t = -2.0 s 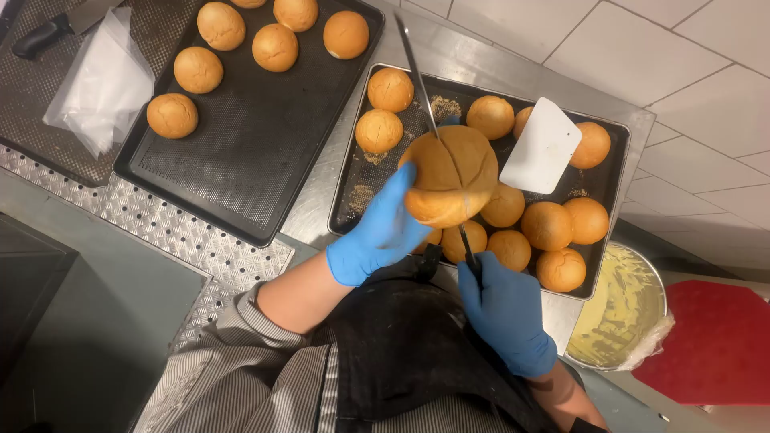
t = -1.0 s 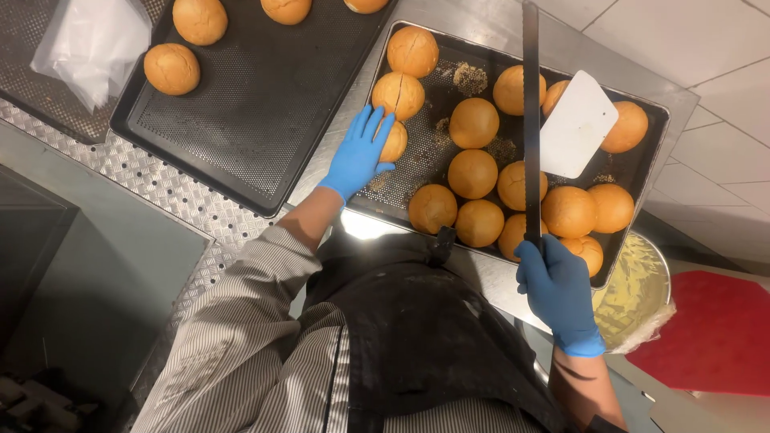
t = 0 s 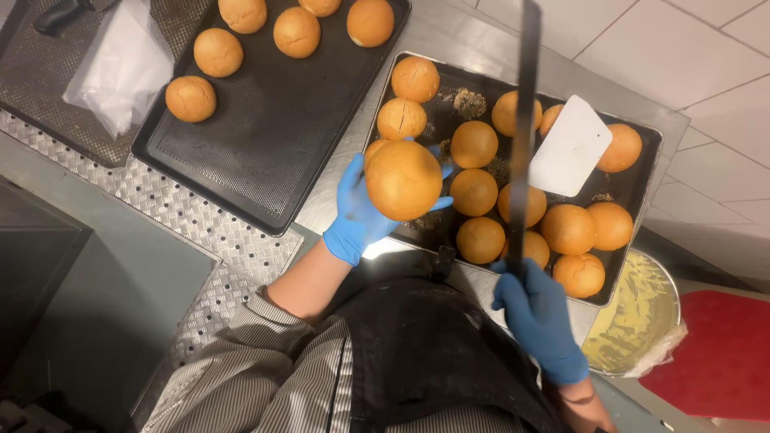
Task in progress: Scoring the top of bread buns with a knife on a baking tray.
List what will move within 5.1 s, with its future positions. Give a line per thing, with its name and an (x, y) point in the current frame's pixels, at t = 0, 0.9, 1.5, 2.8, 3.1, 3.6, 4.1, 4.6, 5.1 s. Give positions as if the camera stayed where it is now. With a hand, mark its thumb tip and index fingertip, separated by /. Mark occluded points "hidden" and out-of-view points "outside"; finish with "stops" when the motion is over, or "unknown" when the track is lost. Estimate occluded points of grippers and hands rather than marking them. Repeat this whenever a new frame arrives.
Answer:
long serrated bread knife: (522, 150) (480, 144) (443, 169) (446, 154) (446, 168) (436, 165) (426, 183) (483, 148) (458, 146)
golden bread bun: (403, 180) (468, 202) (445, 181) (456, 197) (452, 201) (453, 202) (437, 201) (427, 170) (454, 183)
left hand: (364, 145)/(417, 139) (457, 216)/(482, 170) (415, 180)/(458, 145) (419, 178)/(466, 148) (412, 191)/(454, 151) (413, 182)/(465, 153) (399, 174)/(448, 172) (375, 135)/(448, 137) (419, 158)/(472, 141)
right hand: (506, 278)/(497, 273) (480, 273)/(486, 272) (468, 290)/(478, 280) (477, 286)/(490, 284) (479, 288)/(489, 282) (468, 279)/(479, 275) (478, 286)/(486, 280) (494, 279)/(503, 277) (477, 281)/(489, 279)

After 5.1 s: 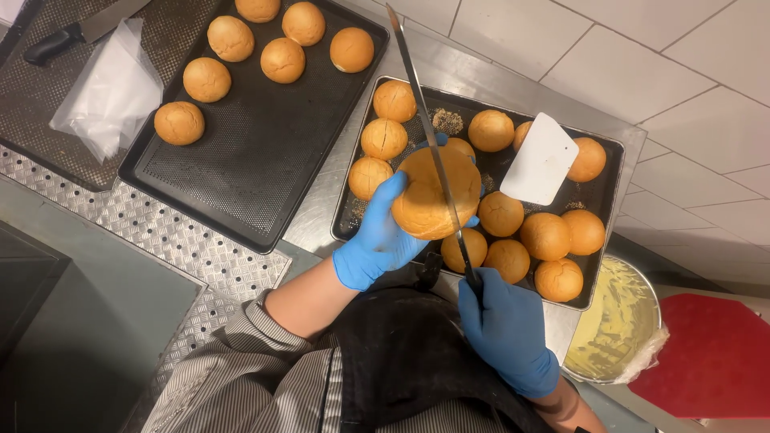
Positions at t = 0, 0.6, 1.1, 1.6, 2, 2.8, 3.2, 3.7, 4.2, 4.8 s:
long serrated bread knife: (437, 156) (432, 173) (435, 173) (422, 190) (465, 159) (508, 172) (516, 176) (557, 172) (581, 190) (459, 151)
golden bread bun: (436, 192) (426, 172) (442, 193) (409, 191) (399, 196) (371, 221) (357, 214) stops
golden bread bun: (460, 149) (460, 149) (460, 149) (460, 149) (460, 149) (460, 149) (460, 149) (454, 152) (482, 145) (452, 175)
left hand: (399, 168)/(448, 152) (388, 147)/(440, 134) (407, 167)/(456, 156) (374, 187)/(374, 164) (411, 231)/(410, 194) (379, 250)/(364, 203) (367, 241)/(365, 206) (457, 157)/(431, 146) (479, 152)/(472, 134) (415, 173)/(463, 157)
right hand: (461, 284)/(472, 281) (460, 290)/(471, 285) (457, 287)/(469, 284) (456, 278)/(468, 280) (478, 259)/(485, 269) (505, 263)/(505, 271) (510, 267)/(509, 272) (532, 271)/(527, 280) (542, 284)/(537, 291) (471, 282)/(476, 272)

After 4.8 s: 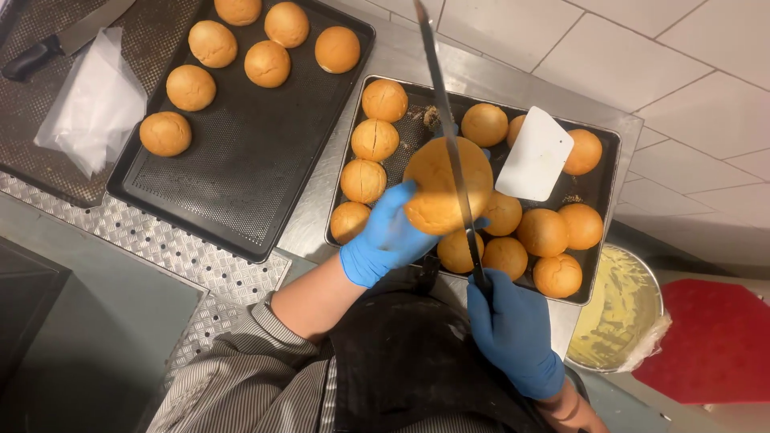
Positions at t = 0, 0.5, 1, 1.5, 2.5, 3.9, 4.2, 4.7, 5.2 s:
long serrated bread knife: (455, 156) (443, 169) (444, 186) (440, 177) (442, 167) (468, 209) (461, 167) (441, 169) (437, 185)
golden bread bun: (448, 184) (441, 189) (446, 205) (457, 233) (442, 215) (421, 206) (436, 205) stops
left hand: (411, 181)/(459, 162) (406, 188)/(461, 158) (420, 209)/(464, 182) (401, 209)/(461, 204) (410, 203)/(454, 181) (380, 181)/(439, 173) (400, 183)/(446, 151) (405, 179)/(452, 164) (414, 189)/(450, 160)
right hand: (472, 287)/(476, 277) (472, 300)/(480, 293) (467, 308)/(475, 301) (473, 308)/(478, 304) (473, 301)/(484, 298) (491, 304)/(498, 300) (471, 301)/(477, 294) (466, 301)/(477, 298) (460, 305)/(470, 300)

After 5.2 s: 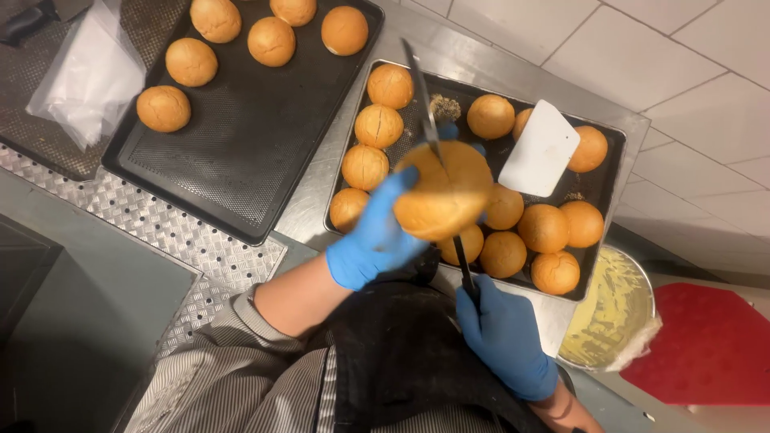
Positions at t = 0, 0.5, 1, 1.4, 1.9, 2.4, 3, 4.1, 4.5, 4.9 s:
long serrated bread knife: (443, 172) (447, 163) (520, 156) (632, 164) (624, 173) (593, 180) (485, 230) (452, 181) (435, 176) (437, 182)
golden bread bun: (443, 190) (454, 195) (439, 156) (452, 103) (435, 102) stops
golden bread bun: (491, 117) (491, 117) (491, 117) (491, 117) (508, 131) (470, 134) (362, 159) (442, 184) (442, 197) (439, 201)
golden bread bun: hidden hidden (469, 190) (469, 190) (469, 190) (469, 190) (465, 179) (488, 138) stops
left hand: (421, 174)/(459, 145) (447, 198)/(444, 156) (432, 143)/(437, 135) (450, 133)/(471, 102) (514, 126)/(500, 100) (458, 127)/(469, 118) (314, 137)/(378, 125) (415, 176)/(459, 156) (409, 192)/(457, 176) (394, 198)/(449, 180)
right hand: (460, 295)/(470, 290) (467, 268)/(479, 272) (514, 261)/(512, 270) (587, 260)/(580, 269) (584, 265)/(579, 275) (564, 271)/(560, 273) (497, 295)/(508, 303) (464, 307)/(475, 304) (456, 303)/(466, 295) (461, 309)/(468, 318)

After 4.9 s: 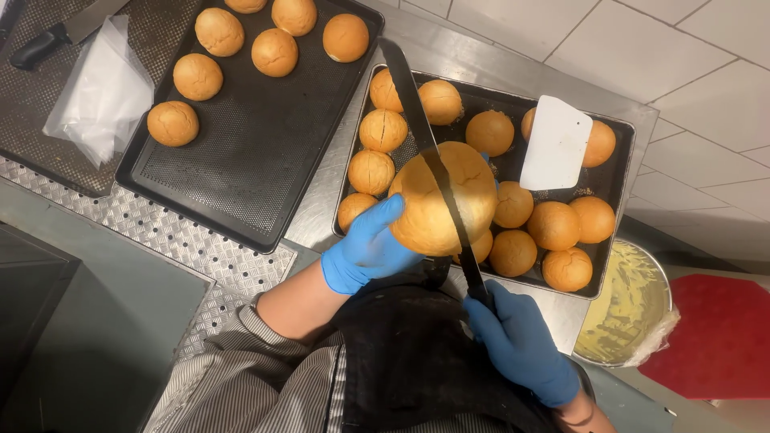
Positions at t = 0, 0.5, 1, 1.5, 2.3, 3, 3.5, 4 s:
long serrated bread knife: (440, 180) (444, 169) (446, 176) (448, 188) (431, 198) (464, 153) (451, 157) (451, 164)
golden bread bun: (442, 198) (432, 189) (436, 191) (442, 204) (434, 206) (459, 211) (458, 205) (457, 188)
left hand: (397, 197)/(451, 177) (395, 167)/(453, 153) (396, 170)/(451, 142) (407, 187)/(451, 167) (392, 159)/(460, 172) (425, 199)/(470, 159) (426, 185)/(467, 164) (434, 186)/(450, 158)
right hand: (470, 305)/(477, 315) (473, 302)/(482, 297) (474, 300)/(487, 298) (475, 307)/(484, 301) (473, 284)/(490, 284) (472, 288)/(479, 284) (468, 288)/(480, 286) (471, 275)/(484, 275)

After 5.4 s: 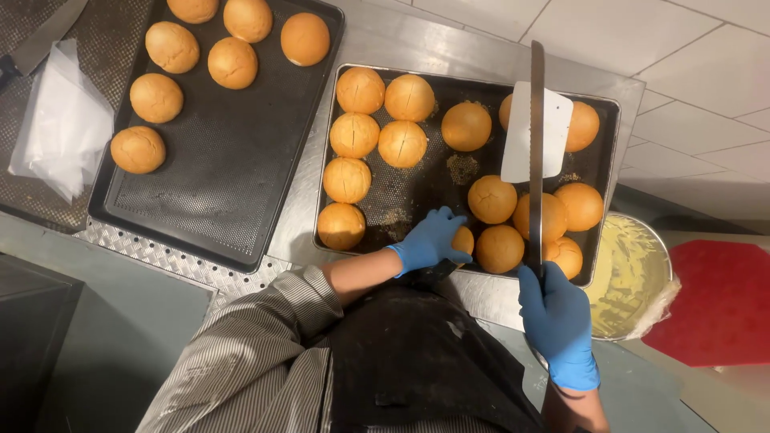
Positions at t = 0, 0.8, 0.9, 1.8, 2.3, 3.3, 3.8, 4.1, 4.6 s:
long serrated bread knife: (537, 174) (442, 176) (433, 178) (432, 187) (429, 177) (436, 166) (434, 170) (431, 183) (488, 164)
golden bread bun: (454, 242) (412, 188) (413, 196) (422, 229) (428, 228) (429, 243) (439, 239) (432, 231) (397, 221)
left hand: (468, 261)/(467, 221) (365, 156)/(434, 141) (367, 161)/(437, 143) (402, 219)/(438, 170) (400, 220)/(439, 178) (377, 184)/(426, 159) (416, 216)/(459, 189) (393, 191)/(447, 173) (359, 181)/(425, 155)
right hand: (522, 271)/(523, 283) (464, 294)/(470, 288) (460, 296)/(467, 289) (461, 305)/(472, 304) (456, 294)/(466, 290) (462, 298)/(472, 293) (464, 297)/(476, 289) (463, 302)/(474, 299) (492, 302)/(497, 299)

